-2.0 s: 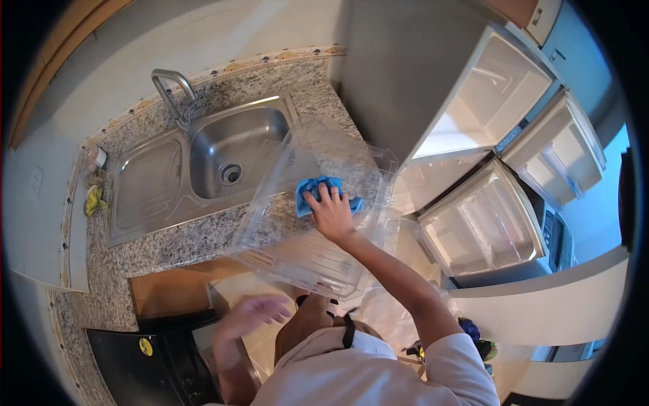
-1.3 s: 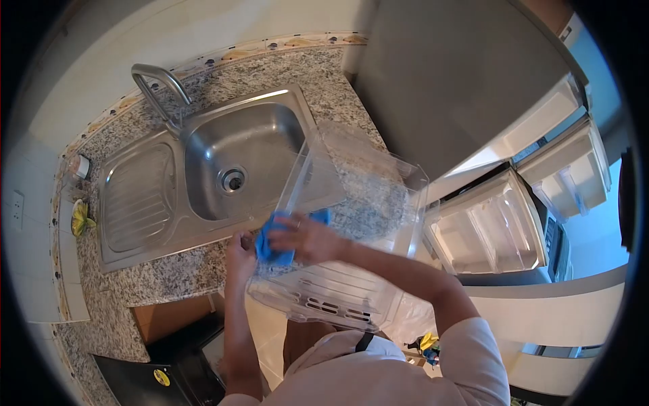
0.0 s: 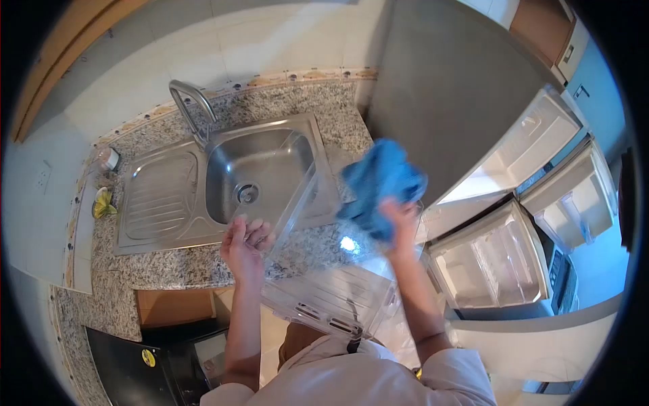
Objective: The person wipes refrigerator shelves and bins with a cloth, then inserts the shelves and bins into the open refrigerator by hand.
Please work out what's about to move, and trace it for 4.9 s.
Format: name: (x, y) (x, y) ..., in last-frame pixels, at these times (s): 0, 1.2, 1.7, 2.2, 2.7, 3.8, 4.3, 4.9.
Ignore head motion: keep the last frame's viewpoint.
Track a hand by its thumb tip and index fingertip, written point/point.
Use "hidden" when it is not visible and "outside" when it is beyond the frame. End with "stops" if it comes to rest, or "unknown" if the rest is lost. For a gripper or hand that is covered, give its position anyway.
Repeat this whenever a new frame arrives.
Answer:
blue cloth: (380, 188) (473, 95) (527, 64) (487, 249) (355, 262) (520, 266) (398, 352) (330, 215)
clear flat refrigerator shelf: (322, 218) (395, 150) (400, 141) (392, 158) (365, 181) (329, 177) (331, 248) (328, 222)
left hand: (242, 222)/(245, 219) (212, 200)/(242, 175) (144, 198)/(183, 171) (87, 199)/(126, 173) (77, 237)/(101, 205) (128, 189)/(160, 165) (269, 279)/(251, 227) (244, 281)/(237, 244)
right hand: (380, 203)/(382, 188) (470, 139)/(489, 94) (542, 58)/(528, 31) (479, 256)/(487, 231) (349, 286)/(307, 287) (527, 268)/(541, 237) (400, 373)/(397, 377) (361, 223)/(335, 209)

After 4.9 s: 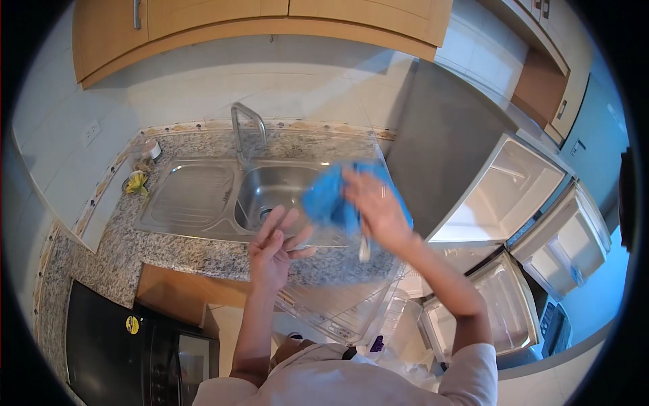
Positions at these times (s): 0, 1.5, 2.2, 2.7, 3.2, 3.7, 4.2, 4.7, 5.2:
blue cloth: (345, 198) (291, 194) (346, 175) (371, 224) (406, 294) (418, 300) (428, 297) (435, 269) (270, 162)
clear flat refrigerator shelf: (340, 218) (323, 167) (313, 162) (321, 184) (336, 253) (349, 271) (359, 274) (347, 266) (343, 247)
left hand: (278, 233)/(279, 209) (279, 226)/(279, 205) (266, 233)/(268, 207) (259, 233)/(261, 206) (287, 226)/(293, 213) (307, 232)/(313, 223) (308, 233)/(313, 226) (305, 238)/(300, 243) (262, 138)/(274, 146)
right hand: (363, 210)/(349, 191) (295, 223)/(274, 198) (353, 205)/(354, 184) (385, 209)/(381, 200) (410, 275)/(409, 279) (426, 285)/(422, 286) (436, 284)/(435, 284) (440, 256)/(438, 250) (281, 168)/(285, 146)

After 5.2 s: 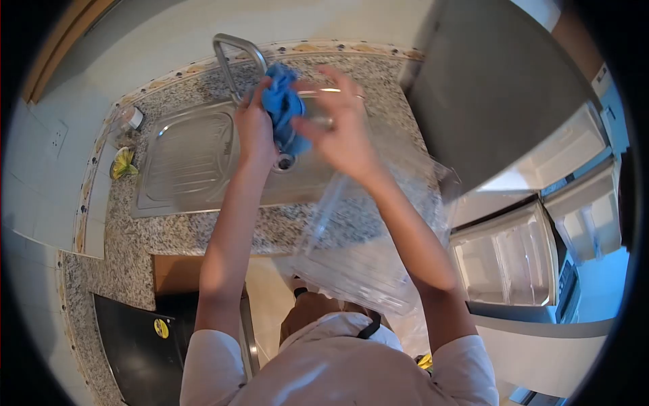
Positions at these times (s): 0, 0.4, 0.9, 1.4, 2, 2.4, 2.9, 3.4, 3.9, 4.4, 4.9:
blue cloth: (283, 110) (260, 60) (258, 119) (243, 111) (266, 144) (285, 171) (389, 221) (416, 202) (519, 225) (532, 312) (434, 316)
clear flat refrigerator shelf: (375, 208) (375, 208) (375, 208) (375, 208) (375, 208) (375, 208) (387, 204) (393, 148) (482, 154) (510, 233) (437, 281)
left hand: (264, 75)/(285, 83) (262, 48)/(257, 49) (254, 94)/(256, 96) (236, 115)/(245, 112) (265, 137)/(270, 145) (282, 147)/(290, 151) (331, 165)/(337, 170) (324, 140)/(341, 146) (365, 231)/(396, 215) (421, 330)/(433, 303) (278, 369)/(321, 345)
right hand: (304, 120)/(307, 85) (269, 40)/(250, 45) (264, 84)/(249, 106) (238, 108)/(244, 111) (239, 158)/(238, 154) (291, 155)/(296, 152) (422, 218)/(409, 204) (387, 233)/(399, 204) (461, 231)/(577, 134) (476, 335)/(532, 361) (426, 319)/(432, 292)

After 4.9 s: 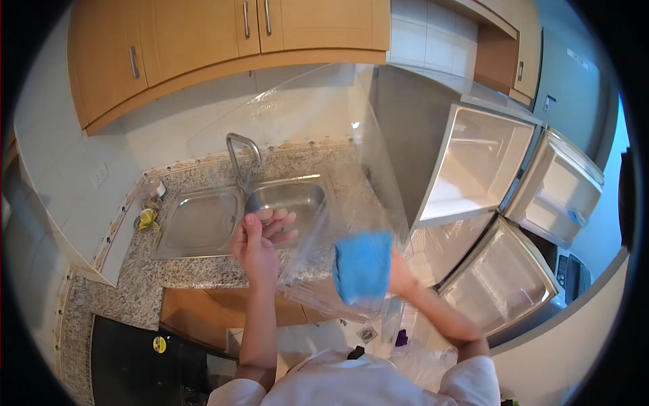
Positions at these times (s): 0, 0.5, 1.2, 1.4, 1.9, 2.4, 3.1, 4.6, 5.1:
blue cloth: (362, 267) (290, 256) (342, 110) (377, 154) (424, 222) (333, 148) (420, 271) (431, 274) (342, 171)
clear flat refrigerator shelf: (304, 183) (296, 193) (290, 178) (297, 172) (302, 188) (318, 189) (309, 200) (318, 173) (329, 170)
left hand: (249, 217)/(267, 213) (226, 203)/(242, 200) (235, 219)/(254, 217) (237, 218)/(255, 218) (238, 223)/(256, 223) (259, 221)/(273, 220) (204, 208)/(217, 206) (214, 190)/(228, 189) (245, 173)/(263, 168)
right hand: (358, 272)/(351, 245) (300, 304)/(285, 284) (355, 86)/(344, 91) (395, 112)/(363, 118) (417, 201)/(416, 196) (315, 157)/(319, 118) (409, 243)/(397, 244) (431, 260)/(433, 264) (352, 203)/(341, 181)

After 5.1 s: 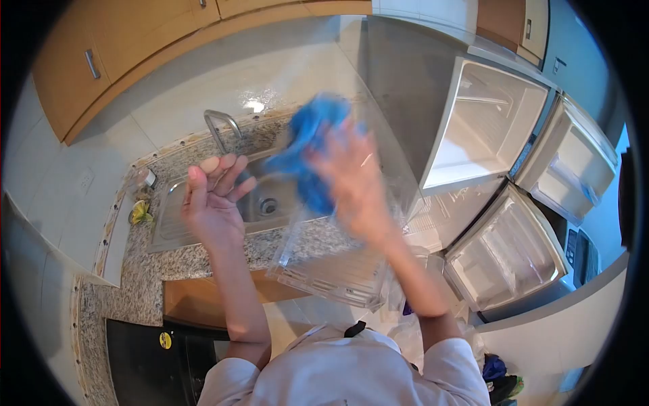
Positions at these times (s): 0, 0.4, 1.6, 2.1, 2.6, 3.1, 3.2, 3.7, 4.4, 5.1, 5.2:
blue cloth: (314, 150) (348, 225) (310, 172) (351, 248) (418, 271) (297, 215) (305, 111) (222, 77) (384, 204) (419, 272) (424, 268)
clear flat refrigerator shelf: (294, 152) (297, 154) (293, 156) (294, 175) (299, 180) (275, 141) (267, 139) (283, 128) (289, 154) (333, 181) (336, 208)
left hand: (190, 172)/(213, 160) (181, 179)/(201, 165) (197, 169)/(217, 157) (178, 186)/(196, 173) (191, 188)/(206, 177) (209, 200)/(226, 192) (206, 205)/(225, 196) (227, 207)/(248, 205) (215, 209)/(236, 207) (242, 155)/(257, 169) (236, 154)/(257, 170)
right hand: (331, 189)/(312, 164) (368, 222)/(361, 203) (320, 209)/(316, 182) (360, 237)/(349, 230) (431, 255)/(413, 243) (306, 230)/(271, 212) (318, 126)/(286, 92) (217, 106)/(197, 71) (388, 207)/(382, 194) (417, 281)/(422, 277) (414, 289)/(422, 287)

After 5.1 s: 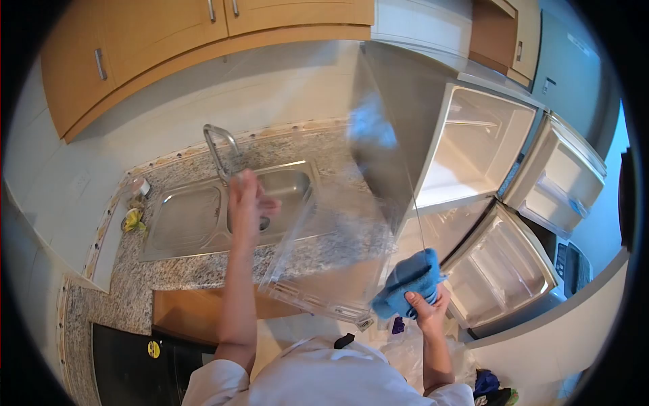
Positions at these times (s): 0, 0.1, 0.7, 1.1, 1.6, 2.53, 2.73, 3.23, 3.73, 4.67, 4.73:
blue cloth: (409, 284) (413, 280) (298, 285) (274, 269) (335, 241) (407, 178) (379, 100) (442, 288) (397, 256) (198, 111) (207, 218)
clear flat refrigerator shelf: (330, 198) (331, 223) (262, 279) (257, 280) (256, 259) (327, 173) (333, 175) (257, 155) (253, 158) (243, 164) (234, 170)
left hand: (245, 170)/(259, 183) (239, 169)/(257, 185) (179, 202)/(219, 200) (191, 200)/(230, 204) (231, 182)/(269, 194) (261, 209)/(263, 218) (264, 211)/(266, 220) (202, 201)/(208, 208) unknown
right hand: (407, 292)/(412, 289) (404, 299)/(412, 298) (290, 340)/(261, 323) (270, 316)/(239, 299) (321, 250)/(319, 237) (435, 131)/(409, 131) (433, 62)/(392, 57) (447, 275)/(443, 269) unknown

